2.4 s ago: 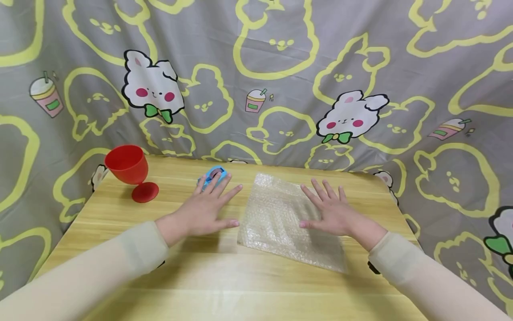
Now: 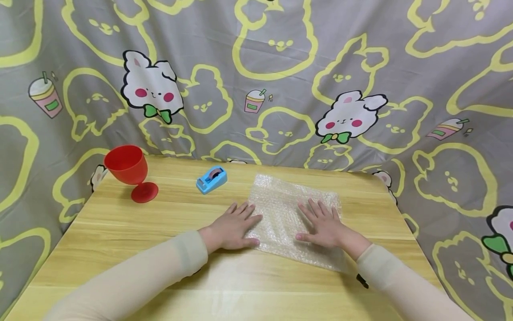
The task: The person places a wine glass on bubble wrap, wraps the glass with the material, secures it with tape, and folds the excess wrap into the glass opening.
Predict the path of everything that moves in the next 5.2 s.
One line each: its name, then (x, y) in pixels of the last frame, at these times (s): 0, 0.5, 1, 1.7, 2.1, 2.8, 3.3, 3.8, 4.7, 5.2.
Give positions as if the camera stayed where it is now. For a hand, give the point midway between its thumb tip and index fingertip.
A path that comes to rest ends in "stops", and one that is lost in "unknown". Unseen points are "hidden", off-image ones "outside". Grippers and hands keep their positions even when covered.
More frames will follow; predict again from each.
clear bubble wrap sheet: (293, 221) (292, 220) (289, 218) (284, 217) (281, 218) (275, 218) (270, 219) (268, 219) stops
left hand: (261, 230) (261, 229) (260, 223) (255, 225) (253, 225) (248, 226) unknown

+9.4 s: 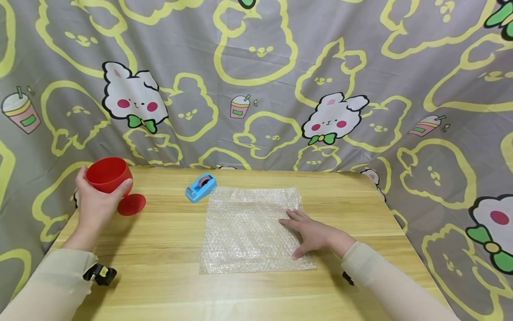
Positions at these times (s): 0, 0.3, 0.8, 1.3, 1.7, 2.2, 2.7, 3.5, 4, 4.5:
red plastic wine glass: (116, 184) (116, 183) (118, 182) (119, 183) (123, 183) (137, 185) (156, 190) (188, 199) (201, 204) (212, 209)
left hand: (102, 173) (107, 175) (113, 179) (116, 180) (121, 180) (139, 180) (156, 185) (191, 190) (204, 198) (214, 204)

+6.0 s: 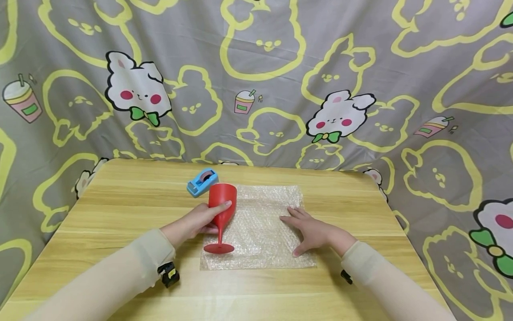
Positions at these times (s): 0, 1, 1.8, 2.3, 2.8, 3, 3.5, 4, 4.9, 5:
right hand: (287, 238) (287, 237) (289, 231) (282, 220) (264, 209) (257, 207) (244, 202) (237, 193) (231, 195) (231, 197)

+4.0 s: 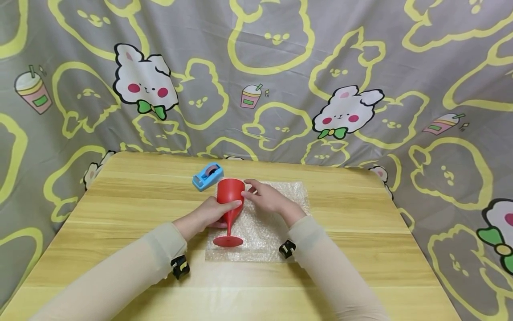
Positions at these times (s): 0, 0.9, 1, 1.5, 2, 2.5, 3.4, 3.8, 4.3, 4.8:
left hand: (232, 204) (233, 206) (233, 206) (230, 207) (217, 199) (213, 197) (223, 193) stops

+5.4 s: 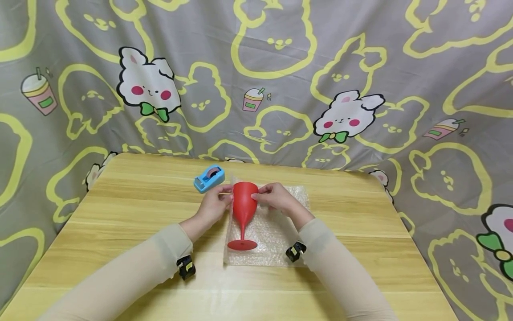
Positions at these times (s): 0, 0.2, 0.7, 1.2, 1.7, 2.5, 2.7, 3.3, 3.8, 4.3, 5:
red plastic wine glass: (244, 211) (246, 211) (249, 212) (253, 213) stops
left hand: (231, 192) (233, 192) (238, 192) (245, 191) (251, 191) (254, 191) (255, 191) (260, 192) (246, 191) (247, 192) (250, 193)
right hand: (254, 197) (255, 197) (260, 197) (262, 196) (266, 196) stops

